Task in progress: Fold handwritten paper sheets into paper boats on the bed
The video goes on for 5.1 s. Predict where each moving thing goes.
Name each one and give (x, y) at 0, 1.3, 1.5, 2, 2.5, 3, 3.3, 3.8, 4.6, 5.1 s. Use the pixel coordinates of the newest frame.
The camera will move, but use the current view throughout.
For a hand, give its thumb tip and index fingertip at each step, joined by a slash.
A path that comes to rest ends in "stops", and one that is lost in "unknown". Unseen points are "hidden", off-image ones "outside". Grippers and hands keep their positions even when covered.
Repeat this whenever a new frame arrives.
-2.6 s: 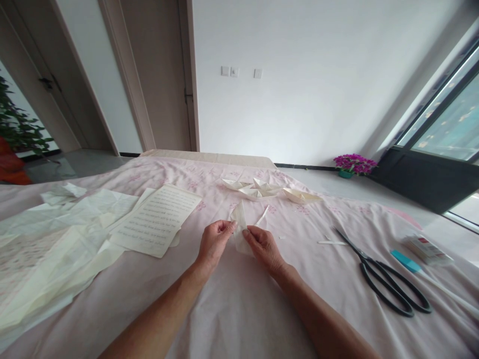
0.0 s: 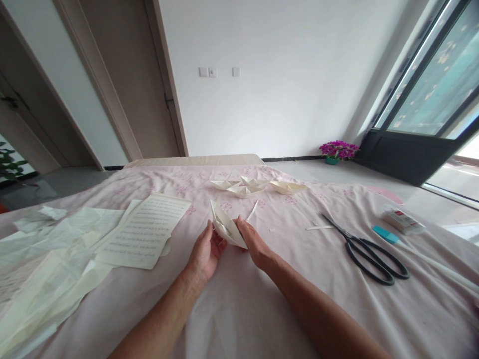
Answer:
cream paper boat: (227, 227) (223, 221) (221, 225) (219, 228) (225, 235) (229, 241) (225, 233) (228, 228) (223, 236) (222, 235)
left hand: (214, 221)/(220, 223) (221, 227)/(223, 222) (223, 225)/(225, 224) (224, 235)/(224, 232) (222, 233)/(222, 230) (213, 230)/(214, 228) (207, 228)/(207, 224) (206, 222)/(212, 223) (216, 231)/(218, 230) (214, 233)/(217, 231)
right hand: (240, 217)/(230, 232) (234, 227)/(227, 223) (232, 229)/(228, 222) (229, 232)/(226, 224) (237, 231)/(229, 228) (240, 230)/(232, 228) (242, 241)/(240, 232) (252, 225)/(246, 223) (245, 228)/(239, 231) (243, 229)/(239, 230)

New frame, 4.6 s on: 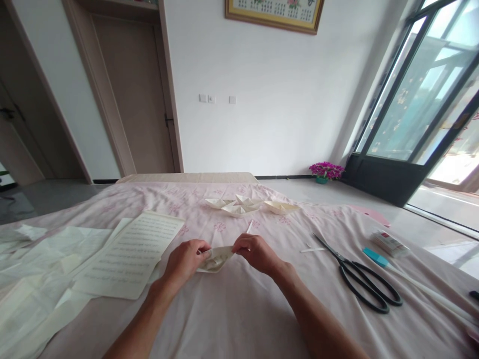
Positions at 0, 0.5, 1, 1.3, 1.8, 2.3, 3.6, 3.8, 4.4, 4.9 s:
cream paper boat: (216, 259) (216, 258) (217, 253) (221, 253) (222, 253) (221, 255) (216, 247) (216, 247) (222, 247) (225, 244)
left hand: (210, 254)/(212, 252) (207, 256)/(210, 253) (206, 239)/(212, 242) (212, 254)/(214, 247) (216, 260)/(219, 248) (215, 255)/(217, 247) (196, 252)/(198, 228) (199, 253)/(207, 232) (211, 257)/(211, 257) (212, 255)/(215, 256)
right hand: (239, 250)/(233, 254) (237, 251)/(233, 253) (240, 248)/(236, 248) (242, 246)/(239, 247) (240, 247)/(237, 249) (239, 246)/(237, 250) (236, 260)/(221, 242) (239, 256)/(223, 251) (229, 264)/(227, 259) (228, 258)/(228, 254)

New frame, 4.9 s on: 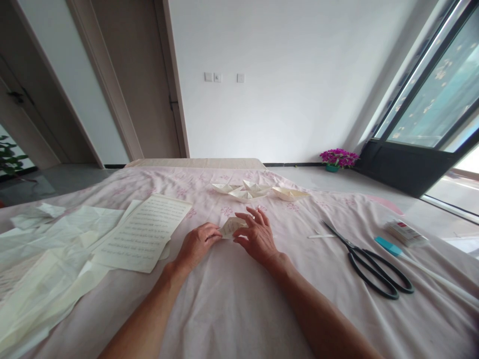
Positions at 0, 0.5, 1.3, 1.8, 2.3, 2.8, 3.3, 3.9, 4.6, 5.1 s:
cream paper boat: (233, 227) (230, 228) (230, 228) (228, 227) (224, 232) (225, 234) (225, 232) (223, 228) (225, 219) (226, 224)
left hand: (219, 237)/(222, 238) (217, 234)/(217, 238) (214, 232)/(214, 233) (211, 233)/(213, 233) (222, 237)/(220, 228) (222, 237)/(221, 236) (223, 235)/(226, 236) (217, 236)/(217, 222) (224, 235)/(225, 232) (212, 229)/(204, 213)
right hand: (236, 240)/(235, 237) (235, 234)/(235, 236) (241, 234)/(239, 225) (241, 230)/(242, 231) (236, 235)/(237, 237) (229, 240)/(229, 234) (228, 233)/(227, 235) (243, 228)/(241, 227) (232, 233)/(232, 217) (243, 223)/(242, 230)

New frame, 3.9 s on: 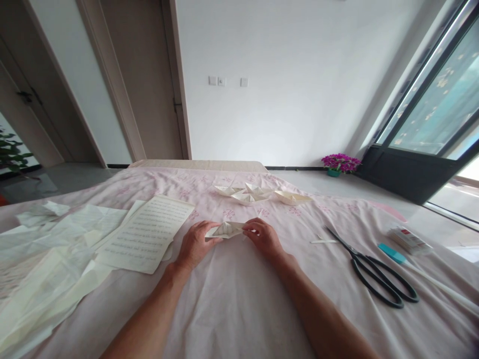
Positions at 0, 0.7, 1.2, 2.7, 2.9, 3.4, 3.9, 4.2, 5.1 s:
left hand: (219, 238)/(220, 224) (227, 237)/(228, 234) (214, 231)/(207, 214) (227, 246)/(234, 233) (227, 248)/(233, 234) (220, 252)/(226, 238) (215, 244)/(216, 230) (218, 241)/(217, 225) (227, 230)/(215, 212)
right hand: (246, 231)/(243, 230) (235, 236)/(235, 219) (246, 226)/(244, 233) (230, 253)/(225, 233) (229, 258)/(227, 236) (239, 265)/(235, 244) (242, 254)/(240, 240) (231, 243)/(233, 233) (227, 235)/(228, 220)

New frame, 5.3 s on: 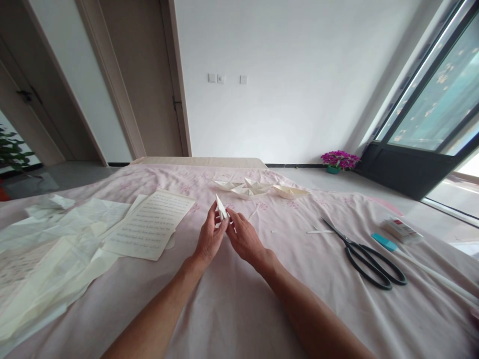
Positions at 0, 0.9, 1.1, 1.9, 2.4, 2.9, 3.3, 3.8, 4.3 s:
cream paper boat: (222, 210) (225, 221) (220, 212) (220, 216) (222, 223) (226, 226) (226, 227) (219, 218) (229, 212)
left hand: (228, 218)/(220, 203) (225, 222)/(221, 206) (223, 215)/(224, 204) (219, 215)/(216, 211) (222, 225)/(220, 214) (228, 230)/(227, 220) (226, 231)/(226, 221) (218, 222)/(218, 215) (212, 215)/(208, 211)
right hand: (229, 224)/(226, 210) (230, 223)/(226, 215) (228, 218)/(226, 209) (233, 223)/(226, 218) (234, 220)/(229, 221) (239, 225)/(235, 227) (238, 227)/(233, 225) (238, 222)/(235, 217) (251, 214)/(246, 214)

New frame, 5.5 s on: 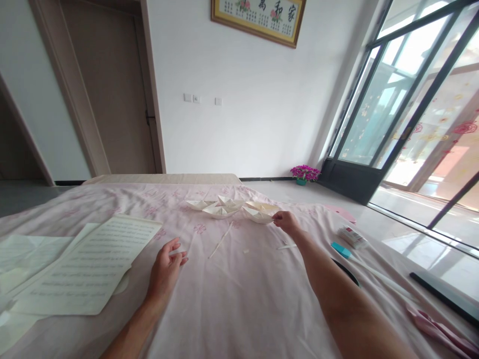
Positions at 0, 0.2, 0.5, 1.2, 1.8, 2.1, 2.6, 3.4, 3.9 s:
handwritten paper sheet: (97, 262) (97, 262) (97, 262) (97, 262) (97, 262) (100, 259) (123, 270) (169, 290) (179, 283)
left hand: (182, 253)/(180, 241) (182, 253)/(180, 241) (181, 253)/(180, 241) (189, 261)/(194, 249) (89, 298)/(85, 284) (82, 294)/(82, 290) unknown
right hand: (277, 222)/(272, 219) (275, 220)/(271, 218) (277, 219)/(271, 213) (215, 290)/(214, 266) (215, 289)/(214, 267) (215, 289)/(214, 267) (217, 288)/(215, 268) (221, 285)/(216, 278) (221, 292)/(218, 278)

